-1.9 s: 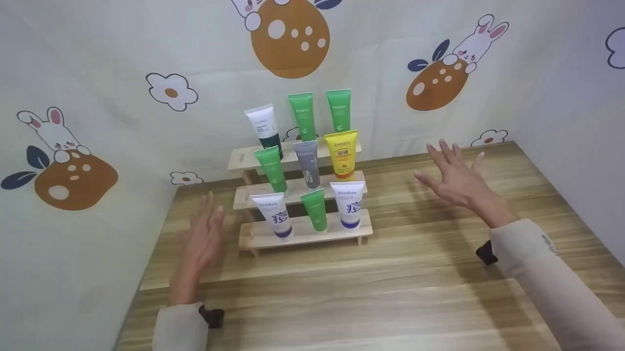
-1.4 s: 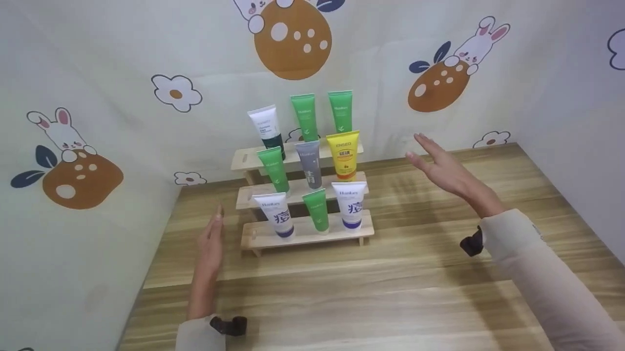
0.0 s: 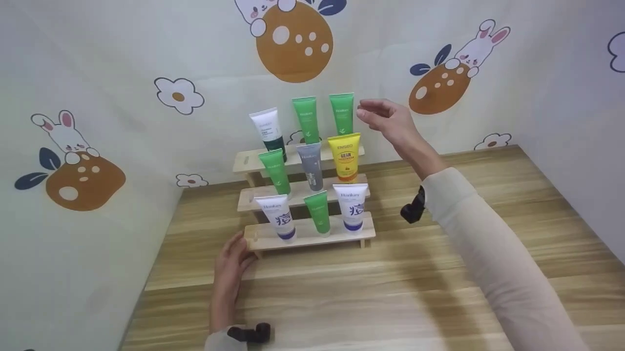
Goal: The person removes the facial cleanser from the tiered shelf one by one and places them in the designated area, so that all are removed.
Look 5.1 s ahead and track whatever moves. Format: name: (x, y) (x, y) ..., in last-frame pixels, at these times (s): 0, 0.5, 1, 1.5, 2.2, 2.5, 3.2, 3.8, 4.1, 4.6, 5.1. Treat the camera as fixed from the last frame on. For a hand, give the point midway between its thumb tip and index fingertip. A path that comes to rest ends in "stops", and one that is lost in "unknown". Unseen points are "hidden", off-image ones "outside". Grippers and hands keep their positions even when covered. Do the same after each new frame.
green tube with white cap: (343, 116) (343, 116) (342, 115) (353, 113) (384, 122) (386, 135) (389, 161) (391, 181) (388, 183) (387, 187) (389, 189)
right hand: (355, 110) (345, 107) (340, 110) (351, 104) (383, 107) (383, 118) (386, 144) (387, 166) (384, 169) (386, 174) (386, 166)

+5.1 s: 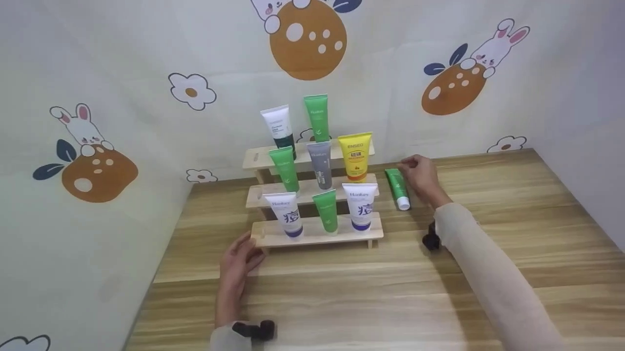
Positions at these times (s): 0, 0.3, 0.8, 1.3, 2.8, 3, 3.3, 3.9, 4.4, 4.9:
green tube with white cap: (318, 118) (318, 118) (318, 118) (318, 118) (319, 118) (319, 118) (329, 110) (368, 98) (407, 111) (415, 142)
right hand: (396, 167) (390, 151) (382, 128) (362, 105) (317, 109) (318, 109) (328, 96) (371, 77) (408, 87) (415, 120)

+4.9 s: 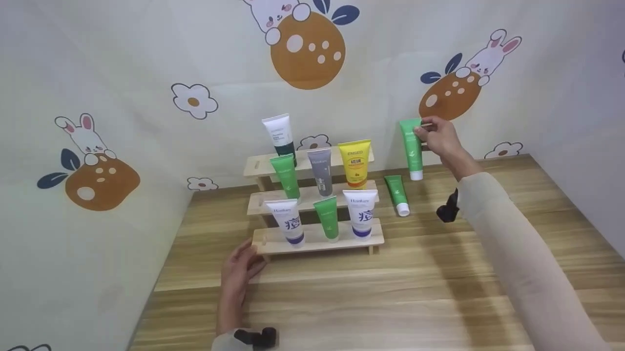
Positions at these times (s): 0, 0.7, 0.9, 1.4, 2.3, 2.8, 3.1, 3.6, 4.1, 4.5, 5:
green tube with white cap: (413, 148) (416, 169) (415, 176) (416, 183) (416, 188) stops
right hand: (412, 127) (412, 151) (413, 156) (416, 167) (414, 175) (418, 162) (412, 139) (386, 112) (342, 102) (310, 105) (287, 115)

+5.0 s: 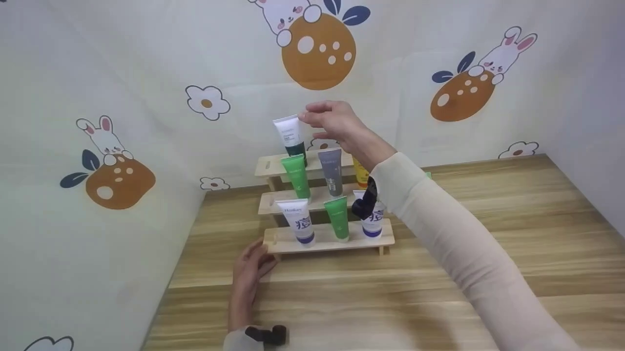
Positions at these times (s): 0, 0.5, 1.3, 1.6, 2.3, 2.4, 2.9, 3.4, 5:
white and dark green tube: (292, 140) (292, 140) (297, 138) (307, 126) (362, 100) (371, 99) (407, 113) (434, 137) (450, 183)
right hand: (298, 116) (291, 119) (293, 123) (304, 108) (359, 79) (367, 78) (407, 94) (433, 118) (449, 168)

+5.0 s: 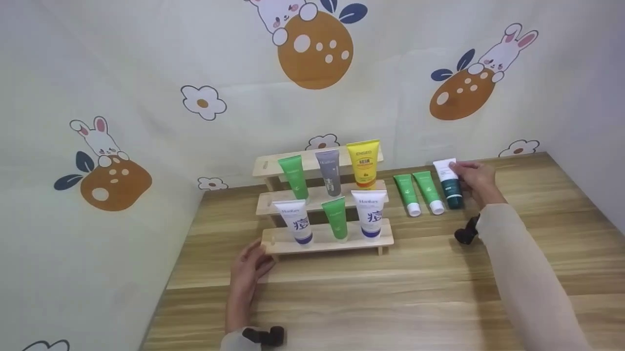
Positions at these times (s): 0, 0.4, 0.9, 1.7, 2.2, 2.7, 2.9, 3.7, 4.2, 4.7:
yellow tube: (364, 164) (364, 164) (364, 164) (364, 164) (364, 164) (364, 164) (365, 167) (365, 162) (387, 156) (413, 154)
right hand: (448, 166) (445, 173) (448, 173) (425, 134) (396, 137) (377, 146) (368, 153) (363, 154) (385, 140) (411, 135)

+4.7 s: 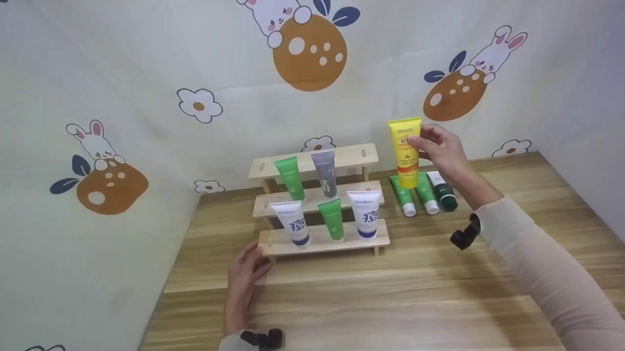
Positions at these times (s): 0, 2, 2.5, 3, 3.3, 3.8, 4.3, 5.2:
yellow tube: (406, 153) (465, 175) (464, 178) (464, 182) stops
right hand: (405, 135) (466, 159) unknown

